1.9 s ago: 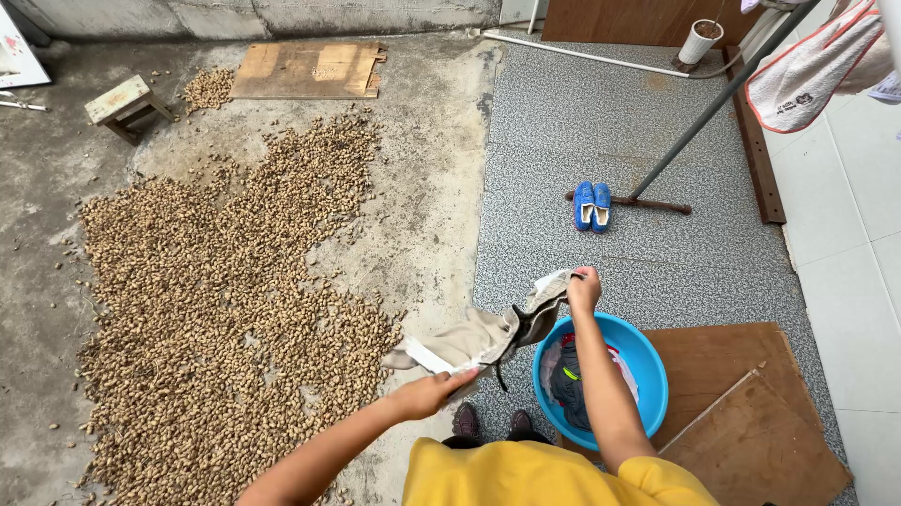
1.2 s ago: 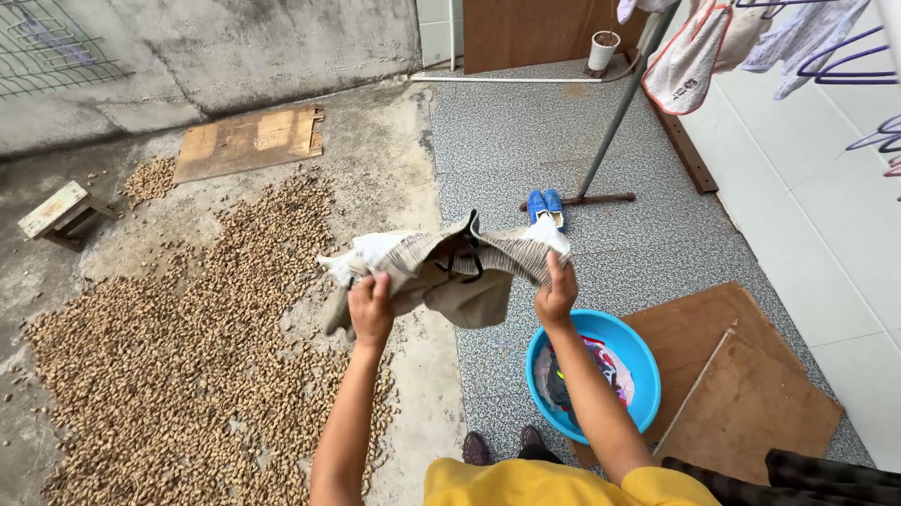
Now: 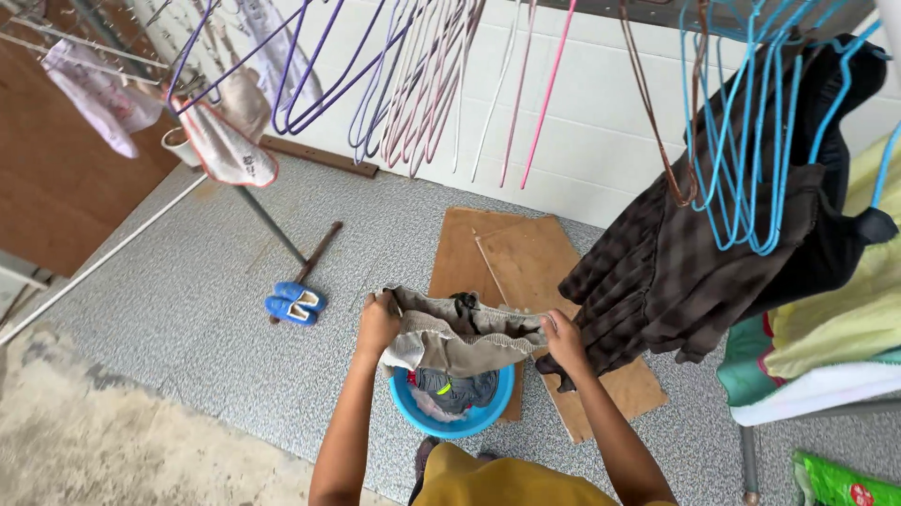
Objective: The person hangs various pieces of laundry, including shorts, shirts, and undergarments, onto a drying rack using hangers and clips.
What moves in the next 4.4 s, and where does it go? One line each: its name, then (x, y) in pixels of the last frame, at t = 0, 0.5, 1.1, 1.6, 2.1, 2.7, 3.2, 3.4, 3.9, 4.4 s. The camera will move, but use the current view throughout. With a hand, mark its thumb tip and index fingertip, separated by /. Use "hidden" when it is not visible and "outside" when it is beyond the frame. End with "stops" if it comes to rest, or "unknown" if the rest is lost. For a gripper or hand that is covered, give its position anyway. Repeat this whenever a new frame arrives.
khaki drawstring shorts: (462, 339) (417, 291) (442, 247) (447, 274) (413, 381) (408, 388) (455, 365) (457, 365) (435, 387) (448, 390)
pale pink hanger: (517, 98) (517, 98) (539, 41) (519, 181) (484, 340) (440, 356) (427, 360) (424, 354) (433, 357) (447, 363)
left hand: (391, 311)/(393, 299) (436, 241)/(432, 199) (433, 138)/(429, 94) (432, 209)/(436, 187) (402, 359)/(400, 339) (369, 388)/(356, 352) (416, 381)/(402, 356) (411, 366)/(409, 360) (393, 371)/(392, 364) (404, 375)/(405, 368)
right hand: (541, 317)/(544, 315) (505, 209)/(506, 196) (535, 65)/(545, 38) (512, 176)/(540, 148) (512, 339)/(502, 343) (454, 339)/(460, 356) (424, 344)/(447, 349) (424, 355)/(433, 340) (473, 329)/(473, 327) (456, 347)/(459, 339)

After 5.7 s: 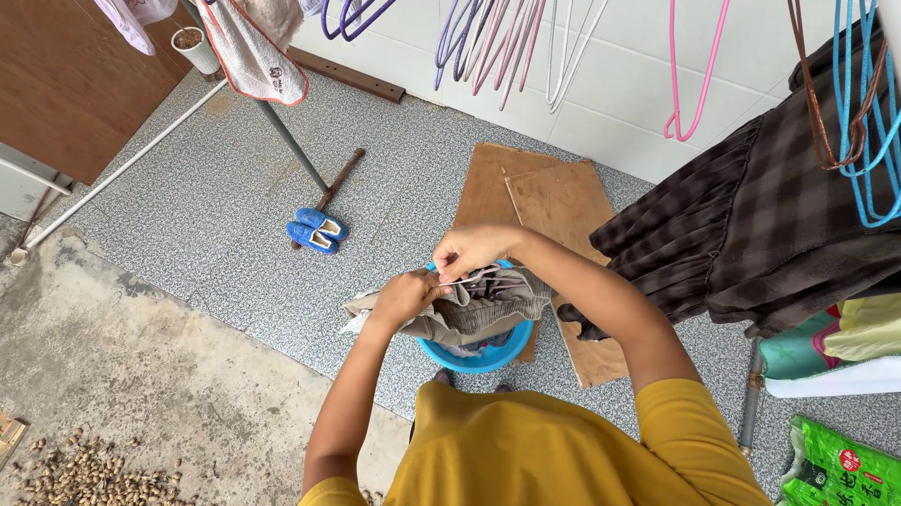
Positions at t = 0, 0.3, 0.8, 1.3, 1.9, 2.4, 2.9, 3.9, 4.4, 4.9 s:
khaki drawstring shorts: (465, 312) (463, 311) (472, 291) (522, 313) (547, 283) (581, 224) (622, 119) (671, 155) stops
pale pink hanger: (472, 281) (467, 279) (486, 263) (526, 265) (589, 199) (634, 144) outside outside stops
gray shirt with neon trim: (476, 300) (476, 300) (476, 300) (476, 300) (476, 300) (476, 300) (476, 300) (476, 300) (476, 300) (496, 317)
bright pink hanger: (693, 77) (693, 77) (693, 77) (693, 77) (693, 77) outside outside (674, 18) stops
left hand: (447, 293)/(443, 285) (438, 287)/(435, 281) (461, 257)/(452, 251) (502, 237)/(505, 199) (605, 103)/(610, 44) outside outside (534, 174)/(550, 151) (461, 331)/(457, 311) (446, 326)/(442, 311)
right hand: (444, 282)/(455, 278) (481, 273)/(491, 269) (504, 274)/(505, 261) (531, 267)/(535, 275) (599, 178)/(585, 172) (642, 146)/(627, 138) outside (732, 148)/(742, 133) (538, 326)/(536, 319) (482, 326)/(475, 321)

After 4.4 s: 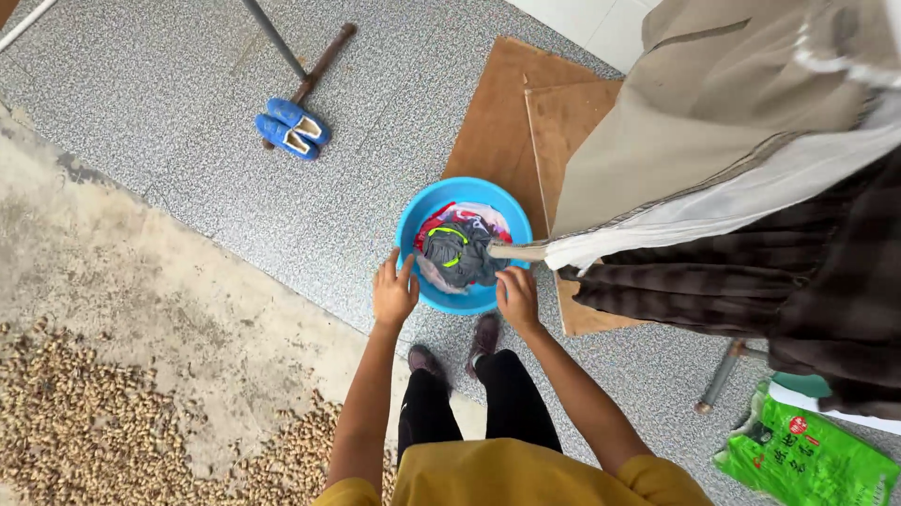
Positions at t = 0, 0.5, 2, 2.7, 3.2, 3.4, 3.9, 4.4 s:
gray shirt with neon trim: (459, 253) (466, 252) (318, 279) (313, 333) (230, 337) (284, 271) (377, 345) (394, 297)
left hand: (412, 275)/(410, 253) (411, 256)/(408, 239) (210, 284)/(200, 267) (207, 355)/(198, 352) (46, 390)/(5, 392) (292, 366)/(289, 343) (290, 331)/(298, 310) (303, 249)/(319, 232)
right hand: (500, 282)/(499, 274) (451, 260)/(445, 253) (386, 237)/(387, 218) (377, 233)/(371, 219) (312, 172)/(286, 164) (391, 241)/(365, 234) (420, 208)/(411, 207) (497, 204)/(500, 200)

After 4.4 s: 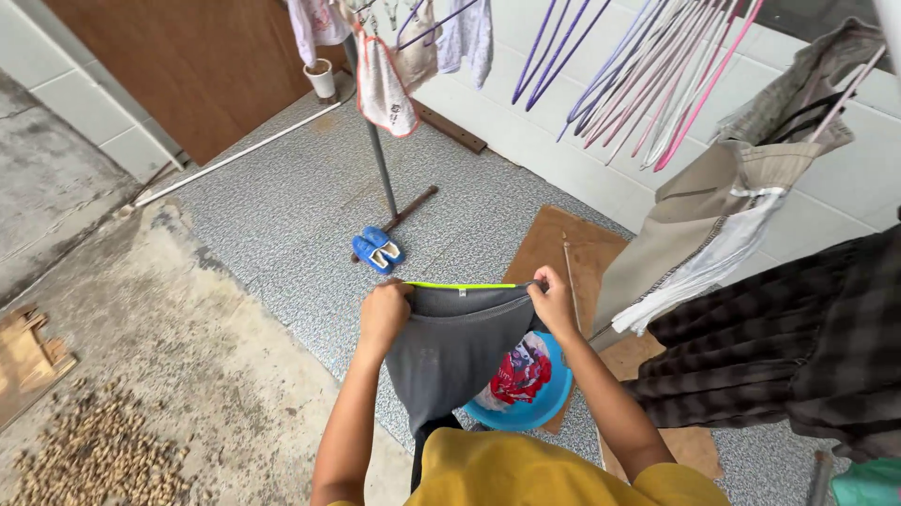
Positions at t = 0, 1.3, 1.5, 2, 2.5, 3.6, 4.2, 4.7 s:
gray shirt with neon trim: (453, 344) (533, 185) (538, 188) (524, 177) (531, 191) (460, 274) (444, 275) (435, 260)
white hanger: hidden (716, 78) (717, 76) (680, 152) (661, 164) (524, 284) (502, 239) (467, 210)
left hand: (399, 298)/(410, 289) (566, 60)/(595, 33) (565, 64)/(596, 36) (563, 73)/(591, 43) (562, 85)/(588, 55) (472, 227)/(478, 215) (478, 239)/(480, 238) (449, 201)/(448, 199)
right hand: (531, 287)/(533, 284) (696, 89)/(705, 95) (691, 86)/(693, 96) (685, 87)/(691, 92) (687, 76)/(691, 85) (567, 275)/(570, 271) (505, 259)/(499, 253) (514, 299)/(513, 292)

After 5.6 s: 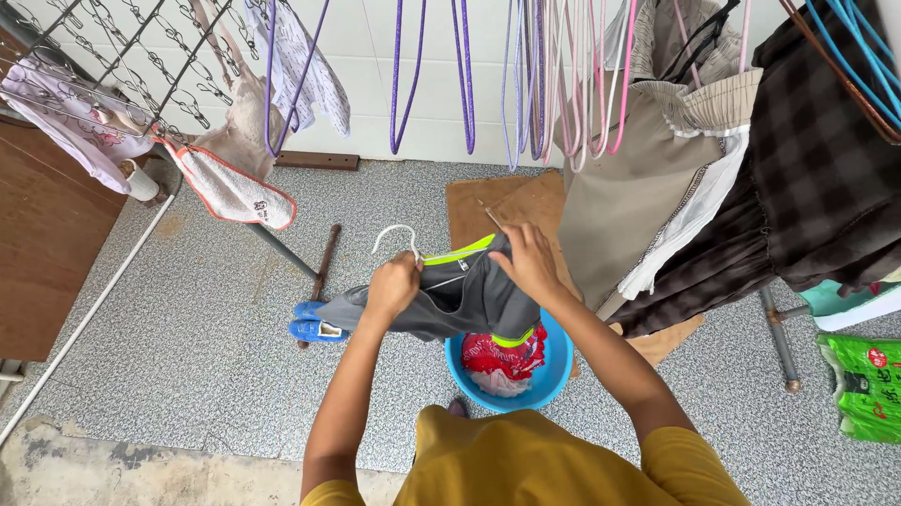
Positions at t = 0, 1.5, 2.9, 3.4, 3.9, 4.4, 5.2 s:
gray shirt with neon trim: (443, 298) (438, 294) (596, 202) (558, 166) (613, 148) stops
white hanger: (429, 271) (430, 250) outside outside outside outside hidden
bright pink hanger: (624, 84) (624, 84) outside outside outside outside hidden
bunch of pale pink and white hangers: (566, 84) (566, 84) (540, 11) (528, 2) (521, 34) (483, 10) hidden
pair of purple hangers: (434, 82) (434, 82) (434, 82) (434, 82) outside outside hidden
left hand: (419, 265)/(417, 264) (388, 251)/(384, 247) (591, 8)/outside (570, 14)/outside (465, 7)/outside (443, 23)/(415, 3) (456, 328)/(442, 309)
right hand: (493, 255)/(499, 238) (551, 276)/(547, 266) (629, 18)/outside (595, 3)/outside outside outside (517, 332)/(512, 324)

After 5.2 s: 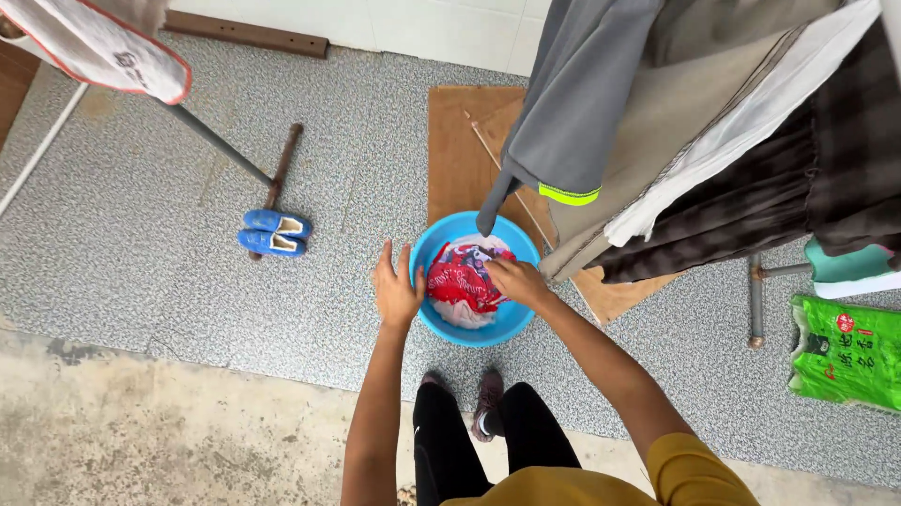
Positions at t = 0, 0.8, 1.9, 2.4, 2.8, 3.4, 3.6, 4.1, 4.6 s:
red patterned garment with straps: (466, 280) (471, 269) (389, 316) (367, 368) (389, 396) (298, 359) (368, 348) (455, 381) (650, 317)
left hand: (420, 269)/(405, 245) (440, 301)/(443, 296) (320, 327)/(326, 324) (264, 442)/(251, 432) (296, 427)/(298, 415) (323, 425)/(317, 423) (377, 401)/(381, 409) (405, 358)/(401, 324) (590, 315)/(600, 264)
right hand: (492, 275)/(487, 266) (467, 299)/(469, 295) (429, 258)/(425, 240) (403, 264)/(406, 262) (399, 303)/(370, 279) (391, 325)/(382, 320) (447, 326)/(441, 334) (472, 281)/(459, 264) (733, 320)/(738, 309)

